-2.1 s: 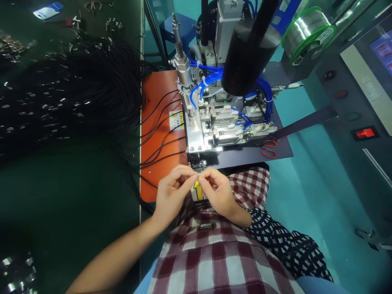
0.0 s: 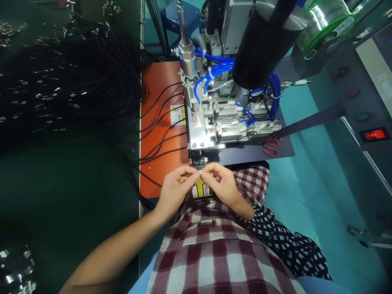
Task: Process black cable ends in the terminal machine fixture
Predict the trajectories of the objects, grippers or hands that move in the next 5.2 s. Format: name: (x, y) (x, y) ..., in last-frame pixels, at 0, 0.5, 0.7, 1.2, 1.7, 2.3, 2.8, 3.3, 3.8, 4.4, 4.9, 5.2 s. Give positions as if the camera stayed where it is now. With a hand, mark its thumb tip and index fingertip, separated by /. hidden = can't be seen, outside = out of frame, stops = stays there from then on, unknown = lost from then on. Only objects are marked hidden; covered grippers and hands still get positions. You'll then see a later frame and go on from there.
black cable: (151, 180) (151, 180) (151, 180) (151, 180) (152, 180) (151, 180) (152, 180) (153, 181) (154, 177) (153, 177) (153, 172) (153, 171)
left hand: (200, 173)/(198, 177) (200, 173)/(198, 176) (200, 173)/(198, 176) (201, 174)/(198, 177) (201, 174)/(198, 176) (200, 174)/(198, 176) (200, 173)/(198, 176) (201, 175)/(199, 178) (201, 180)/(201, 180) (195, 168)/(198, 169) (191, 165)/(200, 163) (191, 166)/(201, 162)
right hand: (202, 173)/(203, 176) (201, 173)/(203, 176) (201, 173)/(203, 175) (201, 174)/(203, 176) (201, 174)/(203, 175) (201, 174)/(203, 176) (202, 174)/(203, 176) (203, 175)/(203, 180) (204, 177)/(209, 183) (211, 162)/(213, 167) (209, 158)/(211, 162) (209, 158)/(211, 162)

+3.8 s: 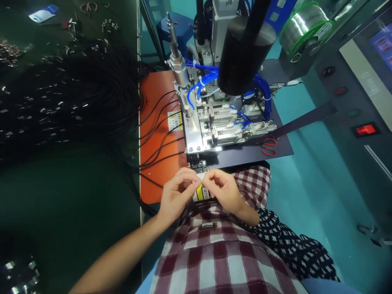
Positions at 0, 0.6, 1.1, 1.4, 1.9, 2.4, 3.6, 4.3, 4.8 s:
left hand: (199, 183)/(198, 183) (192, 172)/(196, 172) (189, 169)/(198, 166) stops
right hand: (202, 180)/(206, 186) (208, 165)/(211, 169) (206, 161)/(209, 165) (206, 161)/(208, 165) (206, 161)/(208, 164) (209, 161)/(208, 164) (208, 159)/(207, 160) (208, 165)/(208, 168) (208, 162)/(209, 166)

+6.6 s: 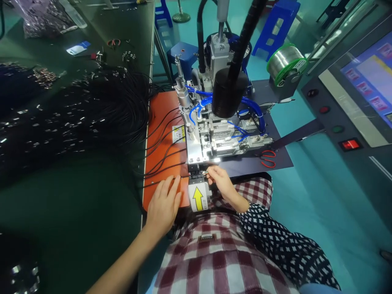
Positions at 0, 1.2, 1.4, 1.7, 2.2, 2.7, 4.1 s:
black cable: (154, 183) (164, 168) stops
black cable: hidden (148, 189) (164, 187) (158, 184) (158, 190) stops
left hand: (179, 193)/(179, 177) (132, 191)/(137, 188) (160, 191)/(163, 186) (200, 189)/(203, 189) (200, 191)/(202, 188) (201, 186)/(204, 186) (201, 187)/(203, 182)
right hand: (209, 167)/(208, 173) (211, 188)/(209, 179) (202, 195)/(200, 186) (207, 192)/(207, 184) (208, 185)/(208, 191) (212, 181)/(208, 181) (204, 184)/(206, 188)

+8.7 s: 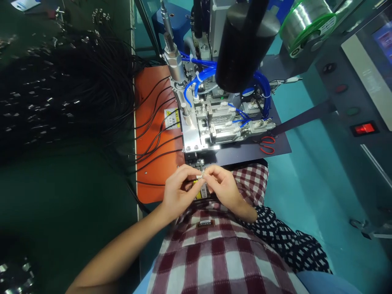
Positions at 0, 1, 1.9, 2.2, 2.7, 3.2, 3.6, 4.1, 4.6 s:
left hand: (201, 181)/(203, 178) (186, 169)/(195, 166) stops
right hand: (202, 174)/(206, 180) (205, 160)/(208, 164) (204, 159)/(206, 162) (204, 159)/(206, 163) (204, 159)/(206, 163) (204, 159)/(205, 163) (204, 159)/(205, 163) (206, 159)/(207, 163) (210, 158)/(209, 162)

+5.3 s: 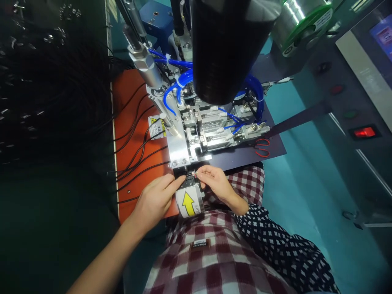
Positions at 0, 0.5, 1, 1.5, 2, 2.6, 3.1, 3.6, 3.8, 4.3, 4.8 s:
black cable: (129, 200) (129, 199) (129, 199) (129, 199) (130, 199) (127, 209) (127, 205) stops
left hand: (171, 185)/(185, 178) (172, 185)/(183, 179) (171, 185)/(182, 179) (170, 186)/(181, 179) (173, 187)/(183, 180) (187, 195)/(187, 197) (188, 192)/(187, 193) (187, 191)/(186, 195) (188, 192)/(186, 196) (188, 192)/(184, 192) (189, 199)/(184, 193)
right hand: (196, 174)/(197, 176) (196, 173)/(198, 176) (196, 173)/(198, 176) (197, 174)/(198, 177) (198, 175)/(200, 179) (194, 196)/(195, 201) (187, 197)/(190, 206) (191, 191)/(192, 193) (190, 192)/(192, 195) stops

